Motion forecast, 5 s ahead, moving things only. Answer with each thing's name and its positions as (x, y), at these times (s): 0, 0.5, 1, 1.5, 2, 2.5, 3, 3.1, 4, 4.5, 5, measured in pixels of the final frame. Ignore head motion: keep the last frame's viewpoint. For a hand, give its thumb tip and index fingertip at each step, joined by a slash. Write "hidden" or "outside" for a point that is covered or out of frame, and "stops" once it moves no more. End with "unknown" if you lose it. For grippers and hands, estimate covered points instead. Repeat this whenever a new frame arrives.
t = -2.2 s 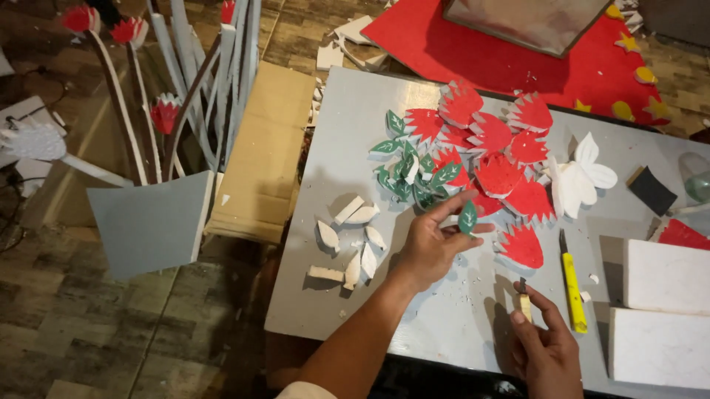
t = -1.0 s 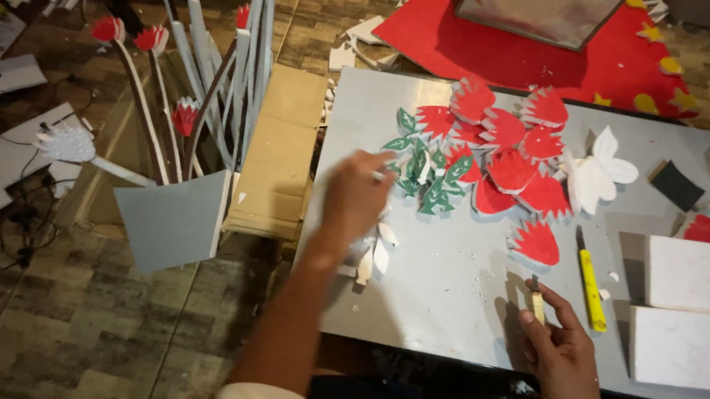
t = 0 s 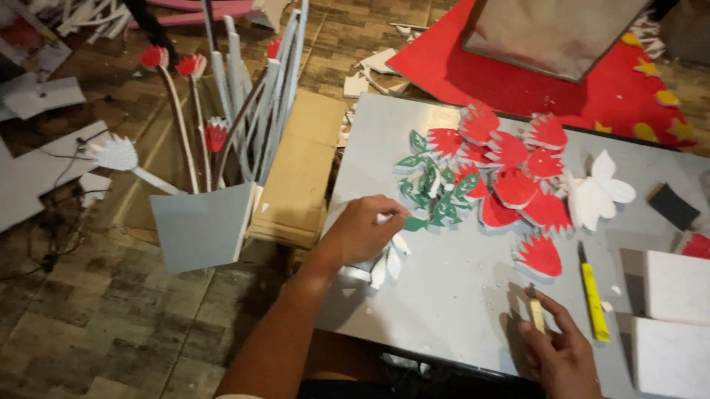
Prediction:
green foam leaf with white back: (413, 224) (515, 291) (503, 273) (502, 274) (503, 276) (502, 274) (502, 273) (502, 272) (501, 271) (504, 277) (503, 277)
wooden-handled carving knife: (538, 316) (533, 298) (541, 323) (525, 313) (520, 303) (518, 301) (516, 303) (516, 303) (520, 320) (542, 337) (539, 335)
left hand: (405, 218)/(412, 221) (517, 272)/(518, 276) (499, 265)/(515, 251) (497, 266)/(517, 250) (499, 268)/(520, 256) (499, 266)/(518, 255) (499, 266)/(517, 256) (498, 266)/(516, 255) (496, 263)/(513, 255) (499, 268)/(516, 257) (500, 268)/(516, 258)
right hand: (523, 322)/(527, 290) (526, 301)/(526, 270) (540, 307)/(526, 276) (522, 302)/(510, 270) (520, 299)/(508, 275) (518, 298)/(506, 275) (516, 303)/(505, 274) (516, 304)/(505, 275) (520, 316)/(506, 283) (535, 301)/(514, 276) (530, 301)/(513, 275)

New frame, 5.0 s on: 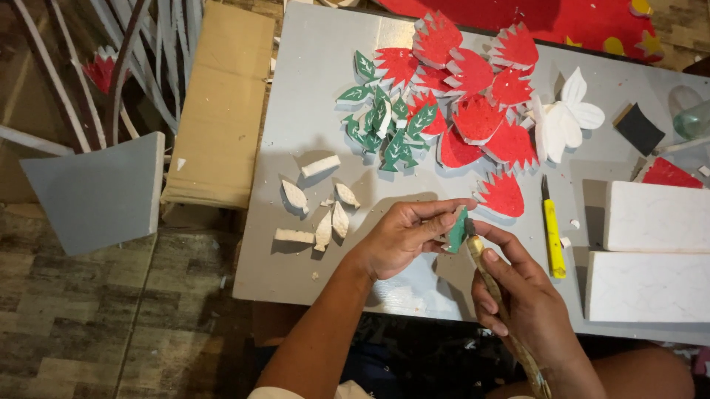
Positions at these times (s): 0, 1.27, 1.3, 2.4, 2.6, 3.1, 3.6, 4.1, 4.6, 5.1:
wooden-handled carving knife: (494, 290) (494, 297) (494, 297) (495, 298) (492, 305) (500, 305) (497, 299) (495, 303) (497, 306) (492, 304)
right hand: (486, 254)/(468, 225) (480, 259)/(464, 224) (481, 260)/(464, 224) (483, 260)/(466, 228) (481, 266)/(467, 226) (491, 271)/(472, 225) (488, 263)/(468, 224) (482, 266)/(468, 226) (489, 271)/(474, 227) (483, 265)/(466, 226)

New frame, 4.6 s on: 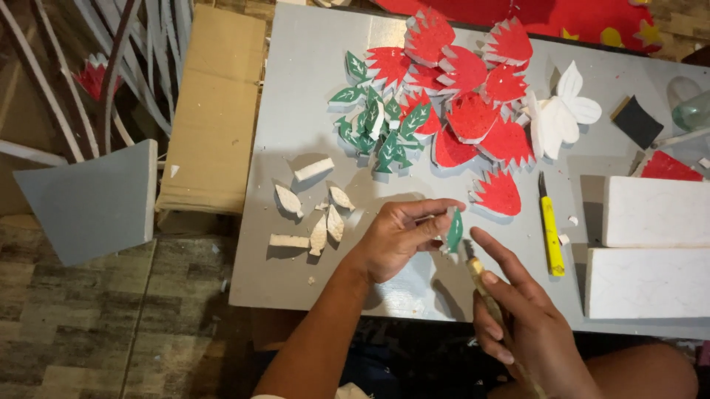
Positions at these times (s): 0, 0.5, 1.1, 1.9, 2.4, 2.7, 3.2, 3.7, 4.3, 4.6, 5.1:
wooden-handled carving knife: (494, 307) (488, 305) (483, 306) (492, 305) (499, 314) (501, 302) (515, 305) (513, 311) (504, 300) (494, 284) (485, 273)
left hand: (449, 220)/(464, 207) (449, 222)/(462, 208) (449, 220)/(463, 207) (451, 223)/(467, 211) (449, 221)/(464, 208) (448, 220)/(467, 206) (445, 212)/(465, 197) (455, 243)/(469, 209) (453, 227)/(467, 194) stops
right hand: (485, 272)/(470, 227) (478, 266)/(461, 226) (470, 270)/(459, 227) (479, 269)/(463, 230) (488, 279)/(468, 232) (491, 266)/(475, 223) (502, 270)/(487, 228) (502, 281)/(488, 247) (493, 268)/(479, 228) (481, 267)/(474, 221) (476, 267)/(469, 224)

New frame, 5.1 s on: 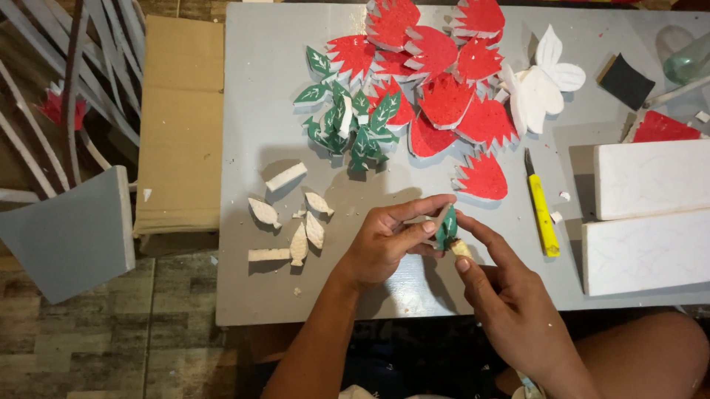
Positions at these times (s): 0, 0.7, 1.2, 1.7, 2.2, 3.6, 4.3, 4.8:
wooden-handled carving knife: (470, 268) (470, 272) (492, 295) (492, 295) (492, 296) (494, 305) (493, 309) (486, 285)
left hand: (435, 225)/(452, 197) (436, 228)/(453, 202) (438, 232)/(456, 206) (439, 232)/(457, 207) (439, 231)/(456, 207) (441, 235)/(459, 213) (438, 224)/(453, 206) (434, 230)/(444, 204)
right hand: (460, 263)/(450, 217) (462, 267)/(450, 221) (476, 263)/(454, 229) (475, 261)/(453, 229) (474, 261)/(453, 230) (476, 270)/(456, 237) (483, 276)/(460, 245) (479, 267)/(461, 234)

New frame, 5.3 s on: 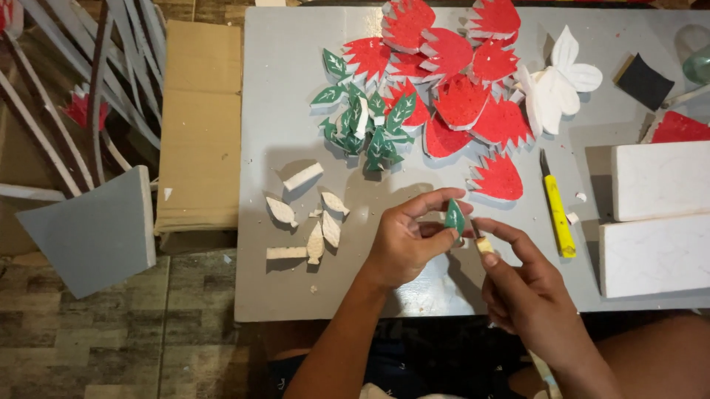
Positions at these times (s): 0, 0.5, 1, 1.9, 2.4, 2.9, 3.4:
wooden-handled carving knife: (496, 277) (477, 251) (482, 249) (504, 288) (494, 279) stops
right hand: (486, 257)/(472, 222) (472, 258)/(469, 215) (476, 255)/(469, 217) (488, 259)/(464, 225) (487, 241)/(468, 216) (484, 238)/(467, 215) (480, 241)/(465, 215)

